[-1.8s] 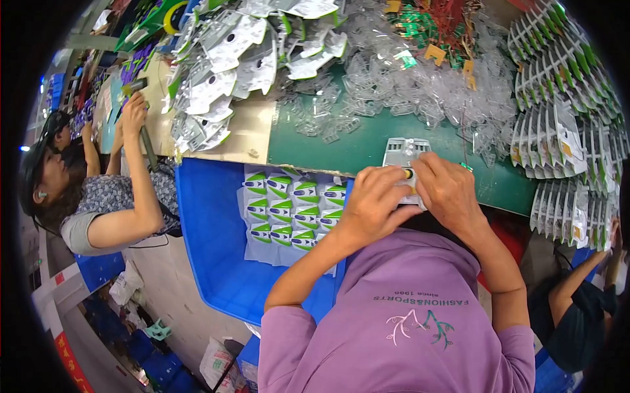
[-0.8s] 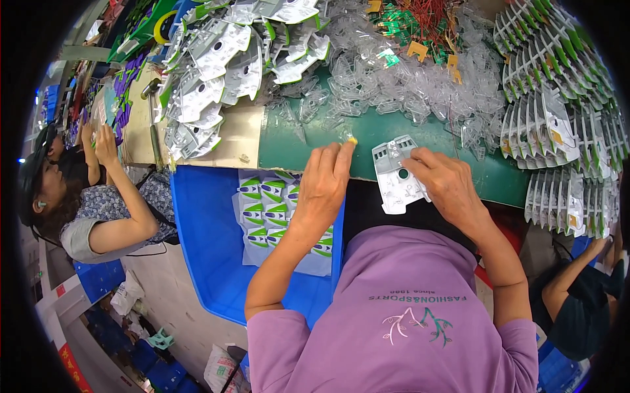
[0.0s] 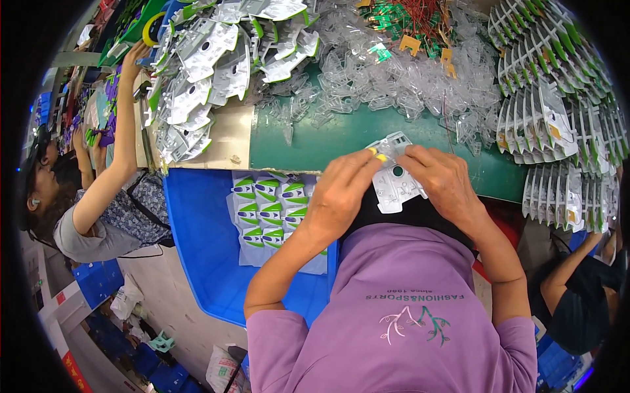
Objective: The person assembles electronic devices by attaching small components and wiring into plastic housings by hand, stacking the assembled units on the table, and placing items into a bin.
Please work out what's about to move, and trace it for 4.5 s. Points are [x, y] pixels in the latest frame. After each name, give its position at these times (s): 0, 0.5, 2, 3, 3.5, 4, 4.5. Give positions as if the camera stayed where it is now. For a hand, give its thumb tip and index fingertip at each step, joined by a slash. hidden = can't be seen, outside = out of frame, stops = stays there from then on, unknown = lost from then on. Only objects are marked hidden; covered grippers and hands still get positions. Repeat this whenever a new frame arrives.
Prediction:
white and grey plastic housing: [396, 172] [397, 174] [408, 175] hidden hidden [289, 226] [400, 168]
small circuit board with wires: hidden hidden [395, 183] [461, 170] [461, 170] [456, 170] [456, 156]
clear plastic cover: [387, 150] [397, 148] [414, 152] hidden hidden hidden hidden
left hand: [365, 176]/[375, 161] [383, 175]/[390, 158] [384, 160]/[400, 128] [309, 204]/[305, 200] [301, 169]/[285, 179] [285, 233]/[276, 227] [371, 173]/[382, 172]
right hand: [418, 173]/[407, 158] [419, 164]/[416, 155] [436, 188]/[438, 174] [546, 240]/[556, 230] [425, 195]/[417, 184] [451, 138]/[449, 124] [462, 127]/[461, 124]

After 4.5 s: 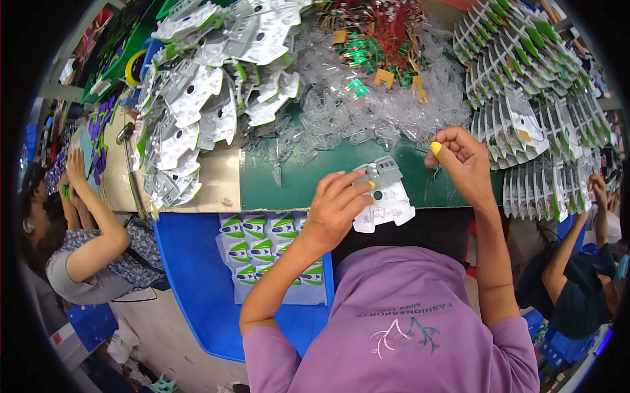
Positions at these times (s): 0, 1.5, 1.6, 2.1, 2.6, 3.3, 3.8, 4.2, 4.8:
white and grey plastic housing: [384, 194] [378, 195] [377, 195] [376, 196] [382, 199] [384, 198] [385, 197] [384, 198] [511, 143]
small circuit board with wires: [434, 174] hidden hidden [451, 176] [451, 176] [417, 201] [391, 219] [378, 213] [501, 160]
clear plastic cover: hidden hidden hidden [278, 173] [379, 174] [380, 172] [380, 171] [386, 175] [508, 111]
left hand: [357, 203]/[367, 201] [356, 208]/[349, 192] [301, 179]/[289, 167] [285, 192]/[281, 181] [365, 203]/[376, 185] [371, 195]/[378, 172] [372, 195]/[389, 160] [370, 193]/[385, 157] outside
right hand: [437, 147]/[436, 144] [409, 213]/[405, 209] [415, 195]/[411, 191] [398, 199]/[390, 187] [401, 197]/[394, 187] [403, 205]/[404, 191] [411, 213]/[402, 203] [410, 218]/[402, 202] [544, 180]/[547, 167]

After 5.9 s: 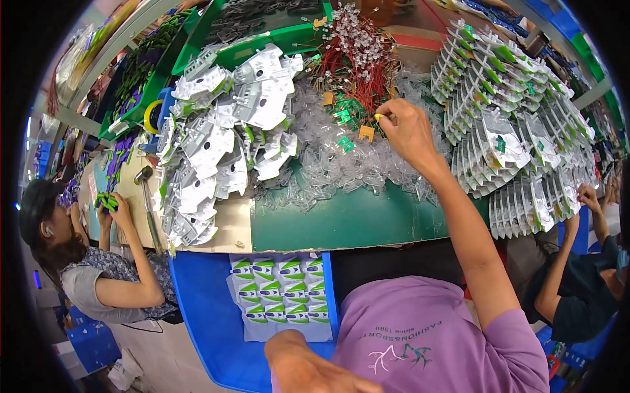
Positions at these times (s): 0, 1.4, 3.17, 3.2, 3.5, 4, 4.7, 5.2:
white and grey plastic housing: [264, 98] [264, 98] [283, 155] [302, 180] [370, 239] stops
small circuit board with wires: [366, 133] [411, 200] hidden hidden hidden hidden hidden hidden
left hand: outside [371, 194]/[368, 182] [268, 173]/[269, 162] [293, 202]/[296, 190] [367, 262]/[372, 253] [368, 263]/[374, 255] stops
right hand: [384, 118]/[383, 112] [410, 205]/[408, 195] [417, 201]/[413, 196] [422, 201]/[419, 196] [413, 214]/[410, 208] [386, 216]/[383, 210] [386, 219]/[385, 213] [391, 225]/[390, 217]

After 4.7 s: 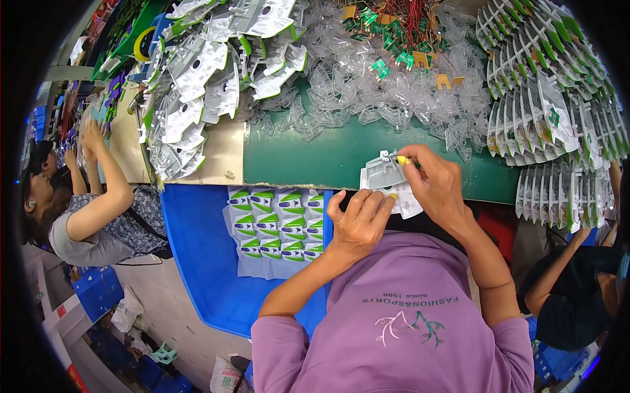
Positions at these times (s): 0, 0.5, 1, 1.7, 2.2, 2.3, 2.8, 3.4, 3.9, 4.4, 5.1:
white and grey plastic housing: [390, 185] [389, 185] [388, 187] [390, 188] [395, 190] [396, 188] [397, 189] [396, 192] [408, 190] [537, 225] [604, 240]
small circuit board with wires: hidden hidden hidden hidden hidden hidden hidden [423, 215] [401, 201] [537, 243] [609, 254]
clear plastic cover: hidden hidden hidden [342, 146] [392, 161] [393, 160] [393, 161] [391, 161] [411, 165] [509, 180] [588, 205]
left hand: [381, 209]/[390, 201] [380, 211]/[390, 201] [339, 150]/[336, 137] [332, 173]/[348, 153] [377, 189]/[387, 174] [377, 191]/[387, 175] [382, 186]/[386, 174] [381, 185]/[404, 153] [389, 176]/[404, 144] [380, 170]/[392, 152] [549, 222]/[568, 222]
right hand: [408, 162]/[409, 155] [414, 171]/[414, 162] [413, 193]/[402, 177] [415, 190]/[402, 175] [414, 186]/[405, 175] [414, 181]/[408, 174] [416, 180]/[416, 172] [432, 201]/[422, 189] [435, 209]/[437, 193] [528, 246]/[541, 239] [590, 259]/[596, 252]

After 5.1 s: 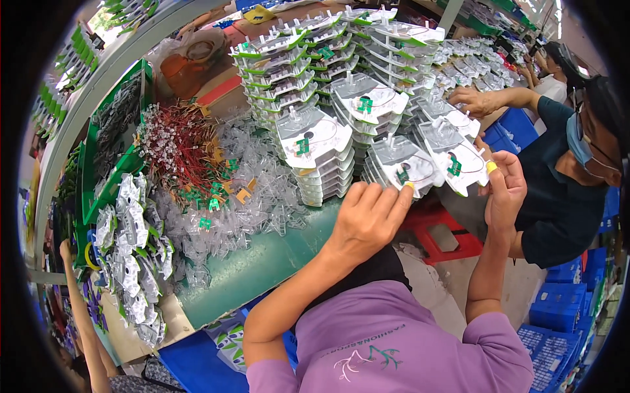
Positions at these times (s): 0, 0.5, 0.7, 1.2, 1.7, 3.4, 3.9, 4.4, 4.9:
white and grey plastic housing: [453, 154] [401, 151] stops
white and grey plastic housing: hidden hidden hidden [203, 303] [203, 303] [203, 303] [203, 303] [203, 303] [217, 300]
small circuit board with wires: [454, 166] [399, 159] [396, 165] hidden hidden hidden hidden hidden hidden
clear plastic cover: [440, 135] [396, 134] hidden hidden hidden hidden hidden hidden hidden
left hand: [395, 205]/[409, 186] [398, 212]/[407, 190] [394, 239]/[396, 221] outside/[136, 391] [158, 319]/[144, 316] [210, 298]/[201, 283] [217, 292]/[212, 285] [224, 317]/[218, 300] [244, 313]/[224, 302]
right hand: [493, 165]/[493, 152] [454, 151]/[453, 138] [481, 156]/[482, 141] [257, 164]/[241, 153] [264, 139]/[260, 131] [225, 275]/[218, 273] [220, 285]/[210, 281] [227, 307]/[218, 306] [228, 293]/[223, 290]

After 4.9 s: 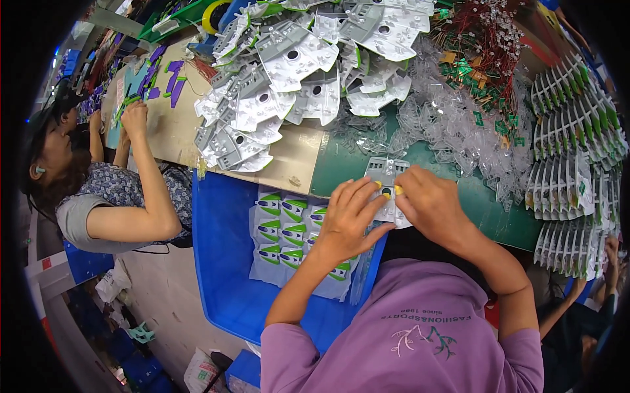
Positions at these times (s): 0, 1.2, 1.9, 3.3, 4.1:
white and grey plastic housing: [387, 193] [416, 195] [400, 195] [411, 199] [411, 203]
small circuit board with wires: hidden hidden hidden [425, 215] [401, 226]
left hand: [388, 225]/[386, 199] [352, 178]/[350, 162] [368, 208]/[376, 189] [399, 200]/[423, 167] [388, 194]/[403, 168]
right hand: [404, 195]/[405, 190] [436, 190]/[425, 183] [433, 199]/[417, 186] [445, 219]/[434, 206] [435, 211]/[439, 198]

